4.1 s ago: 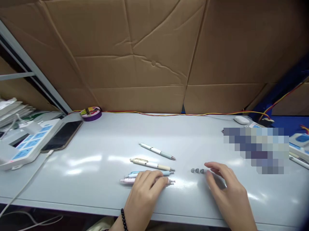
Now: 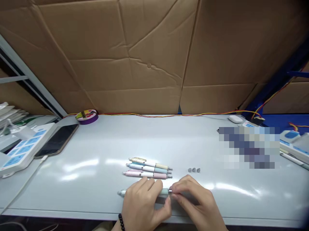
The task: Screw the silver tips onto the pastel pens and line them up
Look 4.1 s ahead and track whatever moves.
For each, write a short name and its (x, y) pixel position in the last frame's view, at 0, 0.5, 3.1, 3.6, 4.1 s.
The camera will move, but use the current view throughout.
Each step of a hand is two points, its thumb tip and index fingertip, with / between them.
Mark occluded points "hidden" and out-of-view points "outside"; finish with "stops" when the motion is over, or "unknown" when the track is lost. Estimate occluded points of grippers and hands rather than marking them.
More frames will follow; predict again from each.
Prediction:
mint green and white pen: (147, 192) (147, 193) (151, 179) stops
silver pen tip: (171, 191) (173, 194) (190, 170) stops
right hand: (176, 193)/(173, 197) (172, 195)/(168, 193) (214, 172)/(210, 166) (215, 171)/(210, 166) (197, 174)/(192, 164)

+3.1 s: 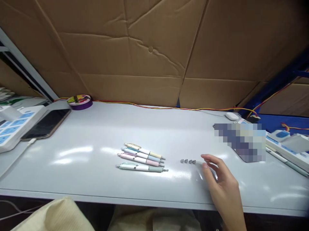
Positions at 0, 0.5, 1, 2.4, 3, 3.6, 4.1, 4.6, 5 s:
mint green and white pen: (142, 168) (142, 168) (142, 168) (152, 177) (153, 177) (152, 175) (152, 179) (157, 175) (154, 188)
silver pen tip: (182, 161) (182, 161) (182, 161) (175, 178) (174, 179) (175, 176) (174, 181) (181, 175) (180, 183)
right hand: (205, 164)/(201, 158) (206, 163)/(202, 158) (189, 165)/(185, 156) (174, 178)/(172, 181) (175, 177)/(172, 183) (174, 178)/(171, 169) (175, 176)/(179, 191) (183, 170)/(185, 187) (179, 179)/(180, 190)

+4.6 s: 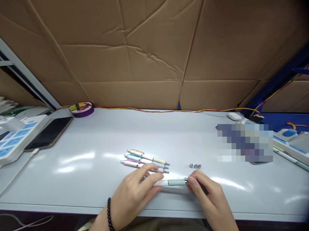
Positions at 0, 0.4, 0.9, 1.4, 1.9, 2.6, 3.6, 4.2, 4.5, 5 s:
mint green and white pen: (163, 183) (160, 198) (156, 194) (159, 196) (161, 192) (179, 156) (172, 154) stops
pink and white pen: (144, 167) (144, 167) (144, 167) (144, 167) (144, 167) (146, 168) (151, 174) (152, 177) (152, 178) (154, 182)
silver pen tip: (187, 182) (187, 190) (181, 189) (185, 191) (187, 186) (192, 172) (183, 172) stops
silver pen tip: (191, 166) (191, 166) (191, 166) (191, 166) (191, 166) hidden (192, 168) (185, 176) (176, 179) (177, 184)
left hand: (157, 183)/(163, 178) outside/(167, 204) (159, 208)/(158, 192) (162, 219)/(162, 194) (155, 194)/(158, 190) (145, 171)/(149, 166) (150, 174)/(151, 178) (154, 177)/(153, 180) (155, 179)/(154, 181) (157, 184)/(155, 186)
right hand: (189, 176)/(192, 194) (186, 187)/(187, 198) (178, 188)/(181, 196) (181, 190)/(184, 198) (183, 187)/(183, 193) (194, 178)/(190, 173) (192, 171)/(187, 163) (190, 179)/(186, 179) (178, 183)/(175, 180) (177, 184)/(175, 189)

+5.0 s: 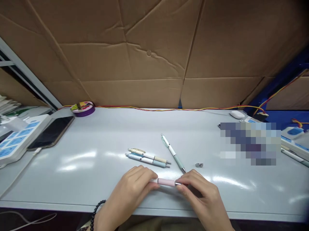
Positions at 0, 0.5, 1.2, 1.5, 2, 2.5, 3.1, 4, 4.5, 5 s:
pink and white pen: (155, 181) (155, 180) (155, 180) (155, 181) (155, 181) (162, 189) (159, 196) (192, 158) (177, 152) (177, 152)
light blue and white pen: (148, 160) (148, 160) (148, 160) (148, 160) (148, 160) (148, 160) (148, 160) (148, 160) (147, 169) (151, 173)
silver pen tip: (178, 184) (179, 183) (179, 182) (179, 183) (179, 184) (186, 179) (182, 185) (217, 179) (189, 168) (188, 169)
left hand: (158, 183)/(155, 185) (158, 182)/(157, 184) (157, 182)/(157, 183) (158, 182)/(157, 183) (158, 183)/(157, 184) (163, 223)/(166, 193) (138, 212)/(147, 220) (142, 167)/(148, 161) (145, 167)/(147, 165) (151, 173)/(151, 173)
right hand: (179, 183)/(176, 188) (180, 184)/(176, 182) (178, 184)/(175, 180) (178, 183)/(177, 186) (178, 183)/(177, 187) (184, 179)/(182, 179) (178, 186)/(176, 188) (211, 175)/(214, 176) (190, 172)/(184, 164) (199, 167)/(196, 164)

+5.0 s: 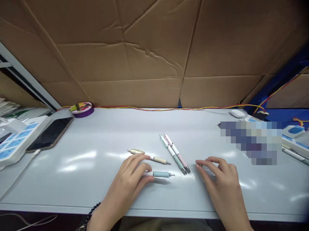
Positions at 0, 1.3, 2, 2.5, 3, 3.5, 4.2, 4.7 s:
light blue and white pen: (150, 174) (153, 181) stops
silver pen tip: (197, 165) (178, 184) stops
left hand: (150, 174)/(150, 174) (156, 184)/(154, 184) stops
right hand: (198, 167)/(196, 164) (177, 185)/(175, 188) (180, 187)/(177, 187) (179, 185)/(177, 187) (177, 188)/(175, 176) (178, 188)/(174, 186) (177, 189)/(175, 186) (180, 186)/(177, 190)

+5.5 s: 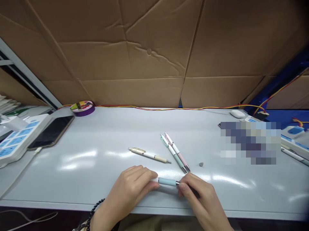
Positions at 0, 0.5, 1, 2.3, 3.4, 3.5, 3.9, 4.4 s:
light blue and white pen: (155, 180) (155, 180) (156, 181) (157, 191) (155, 195) (155, 194) (157, 191) (157, 194)
silver pen tip: (178, 184) (179, 183) (178, 186) (182, 185) (180, 195) (180, 194) (182, 189) (183, 195)
left hand: (158, 181)/(157, 181) (158, 181)/(157, 181) (159, 183)/(156, 183) (155, 223)/(162, 197) (156, 214)/(146, 198) (156, 216)/(147, 198) (156, 224)/(152, 196) (157, 216)/(147, 200)
right hand: (180, 181)/(181, 197) (178, 183)/(176, 186) (180, 182)/(185, 200) (177, 187)/(174, 189) (171, 196)/(172, 201) (172, 196)/(173, 201) (175, 191)/(176, 195) (172, 196)/(175, 201)

